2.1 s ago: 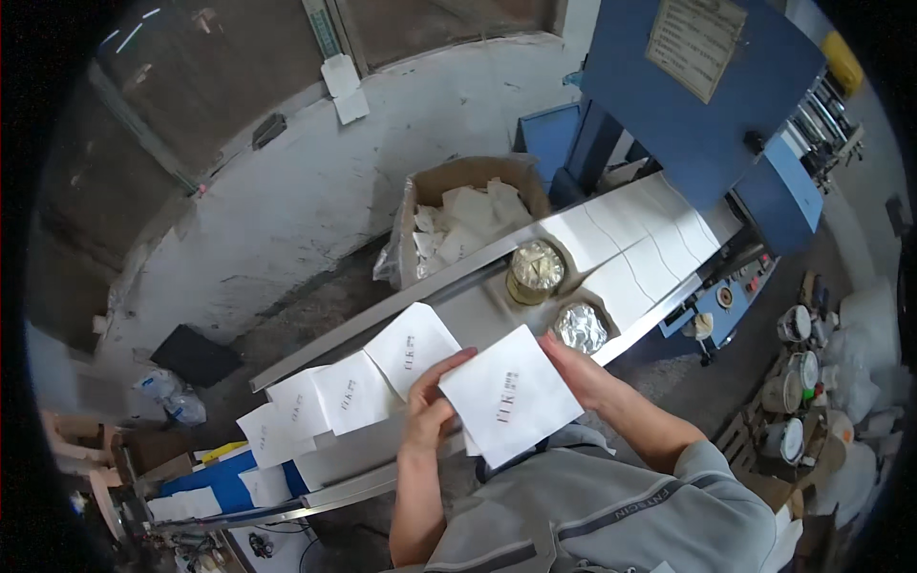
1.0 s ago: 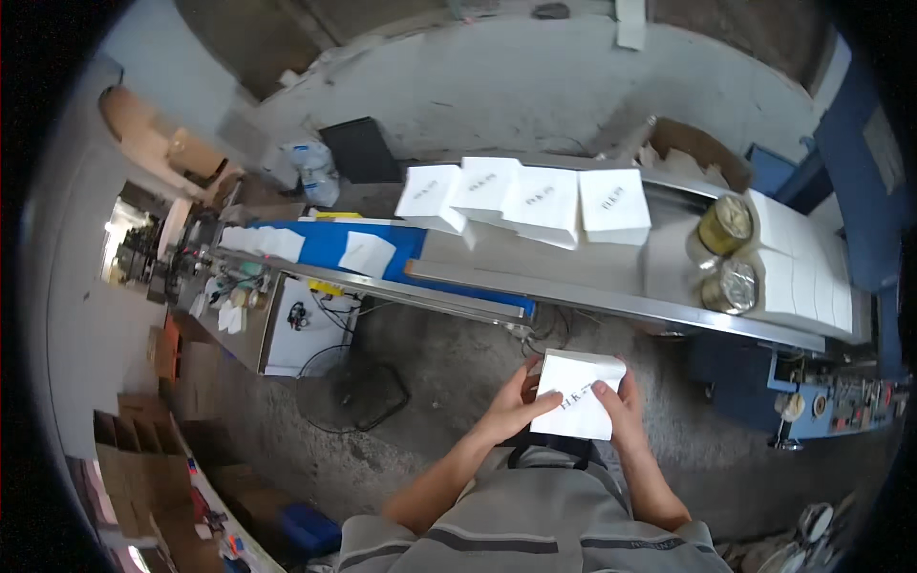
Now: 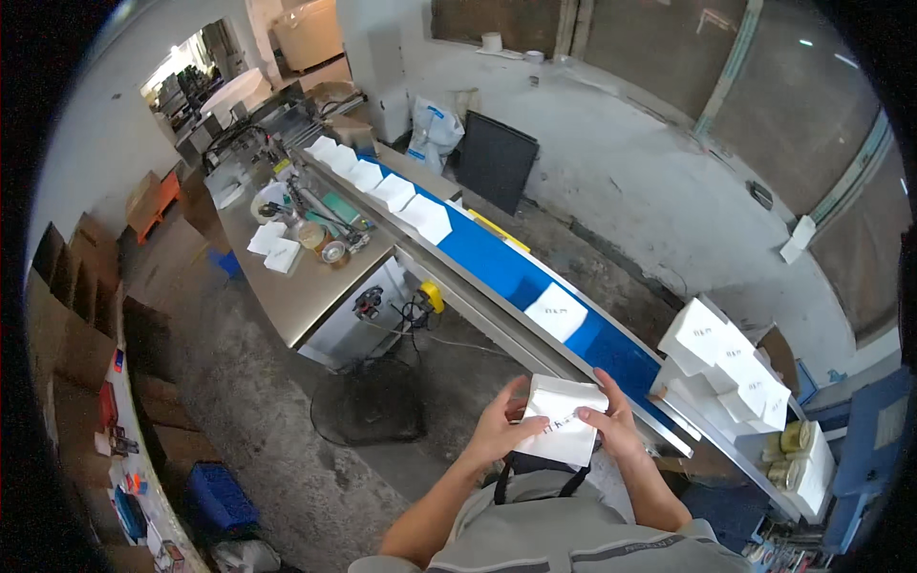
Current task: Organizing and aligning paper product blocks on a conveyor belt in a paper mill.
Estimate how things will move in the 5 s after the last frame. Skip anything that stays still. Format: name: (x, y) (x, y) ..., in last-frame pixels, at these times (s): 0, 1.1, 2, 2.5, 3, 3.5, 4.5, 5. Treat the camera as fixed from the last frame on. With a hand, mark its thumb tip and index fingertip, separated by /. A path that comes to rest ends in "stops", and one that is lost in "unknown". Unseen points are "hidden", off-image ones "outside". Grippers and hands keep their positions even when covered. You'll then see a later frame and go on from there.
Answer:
white printed napkin stack: (560, 421) (459, 260) (468, 240) stops
white printed napkin stack: (556, 311) (556, 311) (556, 311) (553, 320) (552, 327) (547, 321) (506, 287) (509, 267)
left hand: (550, 424)/(530, 380) (462, 241)/(463, 251) (485, 216)/(480, 205) (557, 314)/(555, 314) (556, 315)/(552, 315) (548, 304)/(542, 307) (516, 260)/(498, 267) (587, 275)/(580, 274)
right hand: (584, 413)/(599, 373) (478, 252)/(494, 263) (546, 269)/(553, 269) (582, 315)/(588, 340) (567, 321)/(578, 337) (584, 309)/(576, 327) (522, 275)/(541, 292) (740, 355)/(744, 354)

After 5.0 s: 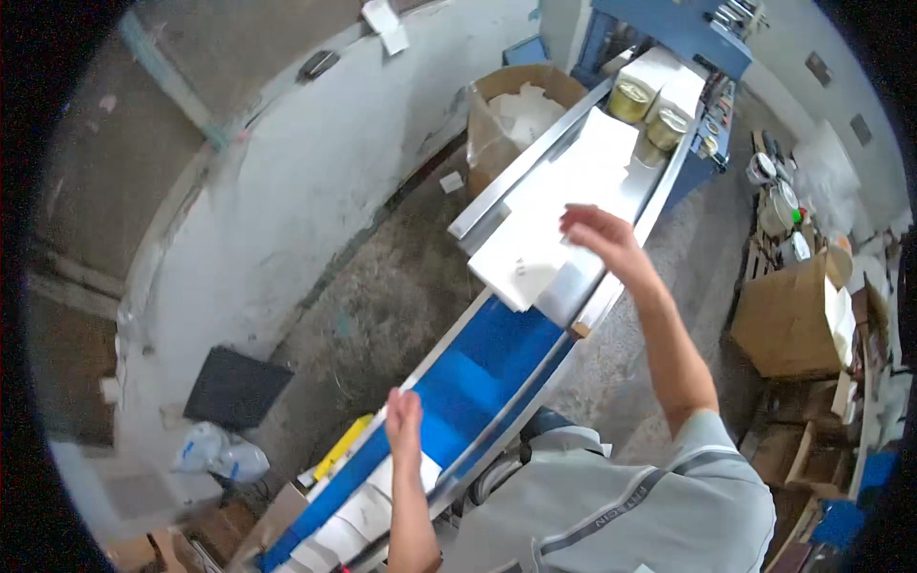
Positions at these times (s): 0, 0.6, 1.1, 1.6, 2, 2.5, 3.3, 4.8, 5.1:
white printed napkin stack: (516, 265) (511, 268) (470, 348) (452, 434) (445, 438) (449, 425) (439, 430) stops
white printed napkin stack: (546, 215) (546, 215) (546, 215) (546, 215) (546, 215) (546, 215) (546, 215) (491, 386) (487, 383)
white printed napkin stack: hidden (595, 144) (583, 160) stops
left hand: (412, 401)/(401, 392) (483, 297)/(483, 286) (453, 362)/(447, 347) (445, 428)/(443, 420) (435, 429)/(429, 426) (421, 414)/(415, 422) (470, 277)/(473, 283) (487, 380)/(479, 376) (481, 377)/(474, 377)
right hand: (576, 232)/(568, 213) (605, 137)/(607, 142) (571, 219)/(563, 187) (453, 418)/(450, 405) (447, 434)/(445, 415) (444, 413)/(458, 390) (603, 133)/(602, 131) (495, 378)/(489, 365) (493, 375)/(489, 357)

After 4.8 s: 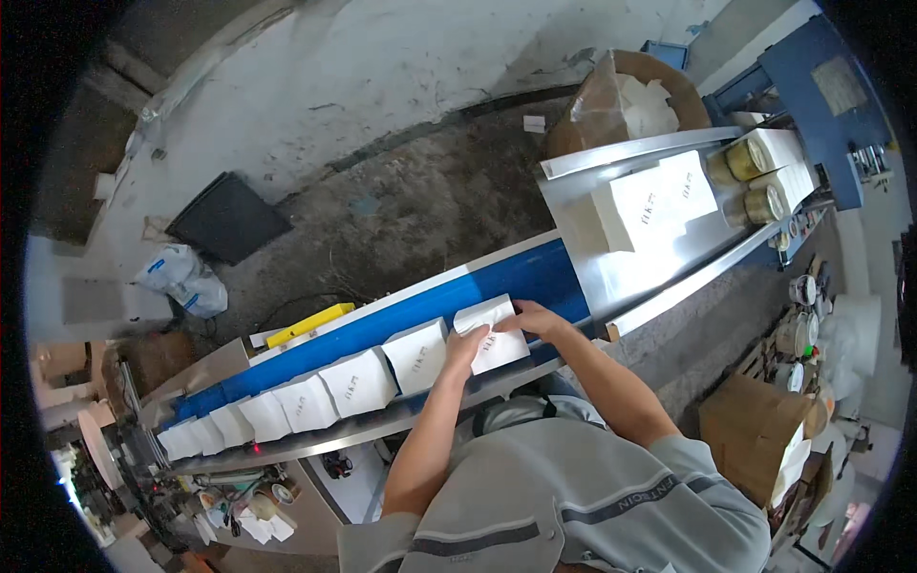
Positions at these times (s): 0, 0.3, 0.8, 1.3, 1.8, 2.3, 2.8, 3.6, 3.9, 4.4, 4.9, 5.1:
white printed napkin stack: (491, 334) (489, 329) (509, 326) stops
white printed napkin stack: (639, 209) (639, 209) (639, 209) (612, 234) (504, 223) (565, 295) (559, 303) stops
white printed napkin stack: (686, 186) (686, 186) (686, 186) (656, 195) (637, 211) (637, 211) (637, 211) (639, 209) (593, 236) (546, 347) (623, 401) (675, 376)
left hand: (491, 326)/(483, 317) (486, 320)/(477, 315) (490, 274)/(464, 268) (572, 224)/(570, 224) (481, 223)/(471, 217) (565, 284)/(550, 280) (553, 295)/(541, 287) (526, 250)/(509, 254) (562, 236)/(561, 228) (530, 340)/(520, 315) (606, 408)/(600, 368) (620, 394)/(605, 357)
right hand: (501, 329)/(499, 312) (500, 325)/(502, 304) (692, 222)/(689, 201) (667, 198)/(659, 182) (707, 217)/(705, 196) (708, 222)/(706, 202) (705, 225)/(700, 205) (658, 206)/(647, 190) (618, 234)/(609, 204) (602, 307)/(571, 312) (634, 417)/(643, 366) (684, 380)/(685, 357)

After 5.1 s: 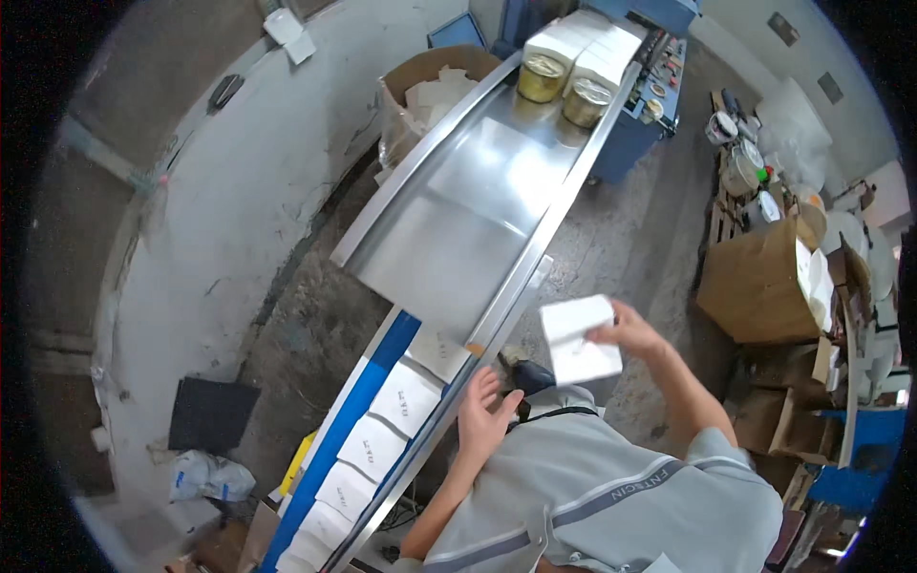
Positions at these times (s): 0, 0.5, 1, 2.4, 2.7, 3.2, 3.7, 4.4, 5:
white printed napkin stack: (580, 340) (540, 255) hidden hidden hidden hidden hidden hidden hidden
left hand: (524, 396)/(495, 370) (575, 366)/(552, 352) (571, 376)/(549, 361) (665, 430)/(664, 424) (686, 439)/(685, 438) (731, 432)/(728, 429) (721, 492)/(718, 491) outside outside
right hand: (594, 336)/(589, 310) (524, 224)/(514, 227) (496, 230)/(485, 242) (620, 378)/(620, 372) (642, 374)/(644, 371) (673, 387)/(674, 381) (661, 399)/(659, 397) (631, 516)/(626, 513) outside

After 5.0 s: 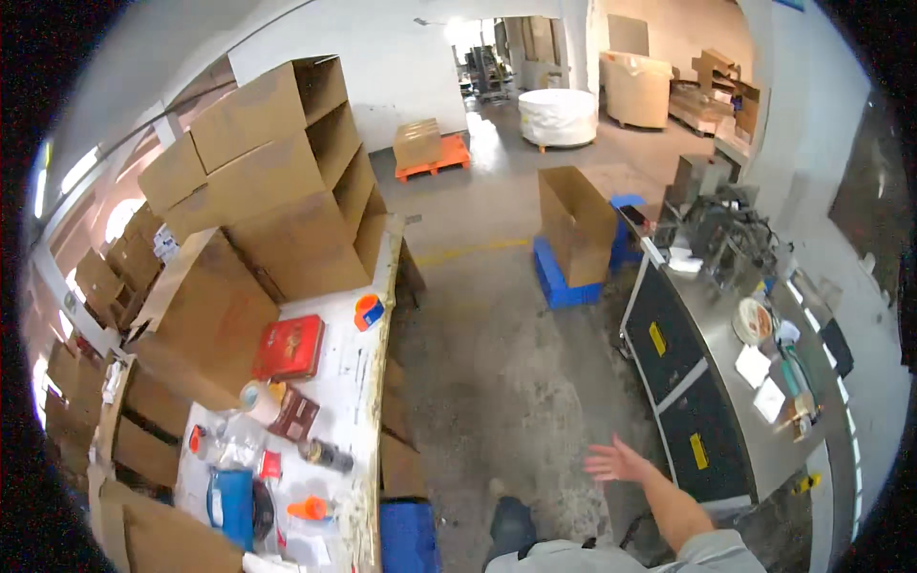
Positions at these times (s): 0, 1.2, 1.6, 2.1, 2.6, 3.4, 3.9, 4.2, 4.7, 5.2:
left hand: (465, 568)/(457, 563) (435, 282)/(434, 286) (460, 195)/(459, 200) (438, 201)/(437, 205) (429, 193)/(427, 195) (385, 183)/(383, 185) (363, 175)/(363, 177) (357, 160)/(358, 162) (360, 155)/(360, 157) (359, 151)/(359, 151)
right hand: (618, 439)/(595, 450) (529, 271)/(532, 275) (519, 246)/(521, 251) (512, 206)/(514, 210) (482, 172)/(484, 175) (419, 156)/(421, 159) (405, 150)/(407, 153) (400, 152)/(401, 154) (395, 139)/(397, 141) (391, 133)/(393, 135)

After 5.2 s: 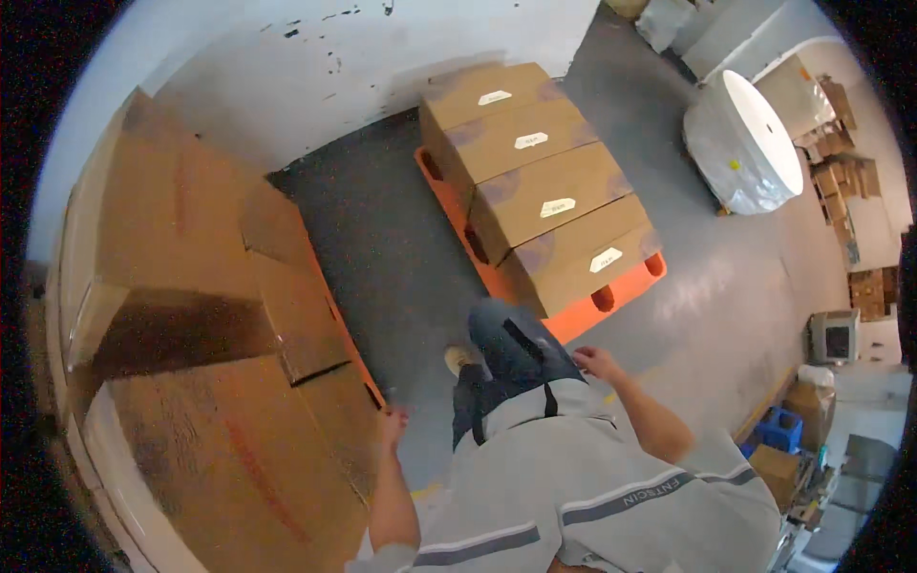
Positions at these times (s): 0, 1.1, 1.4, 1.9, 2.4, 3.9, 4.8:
left hand: (402, 408)/(404, 415) (389, 376)/(395, 380) (396, 357)/(399, 362) (408, 404)/(407, 412) (409, 380)/(410, 390) (464, 335)/(454, 351) (662, 380)/(663, 371)
right hand: (577, 357)/(577, 355) (561, 348)/(562, 352) (583, 371)/(585, 372) (554, 331)/(554, 335) (537, 334)/(537, 340) (599, 425)/(580, 424) (641, 485)/(633, 485)

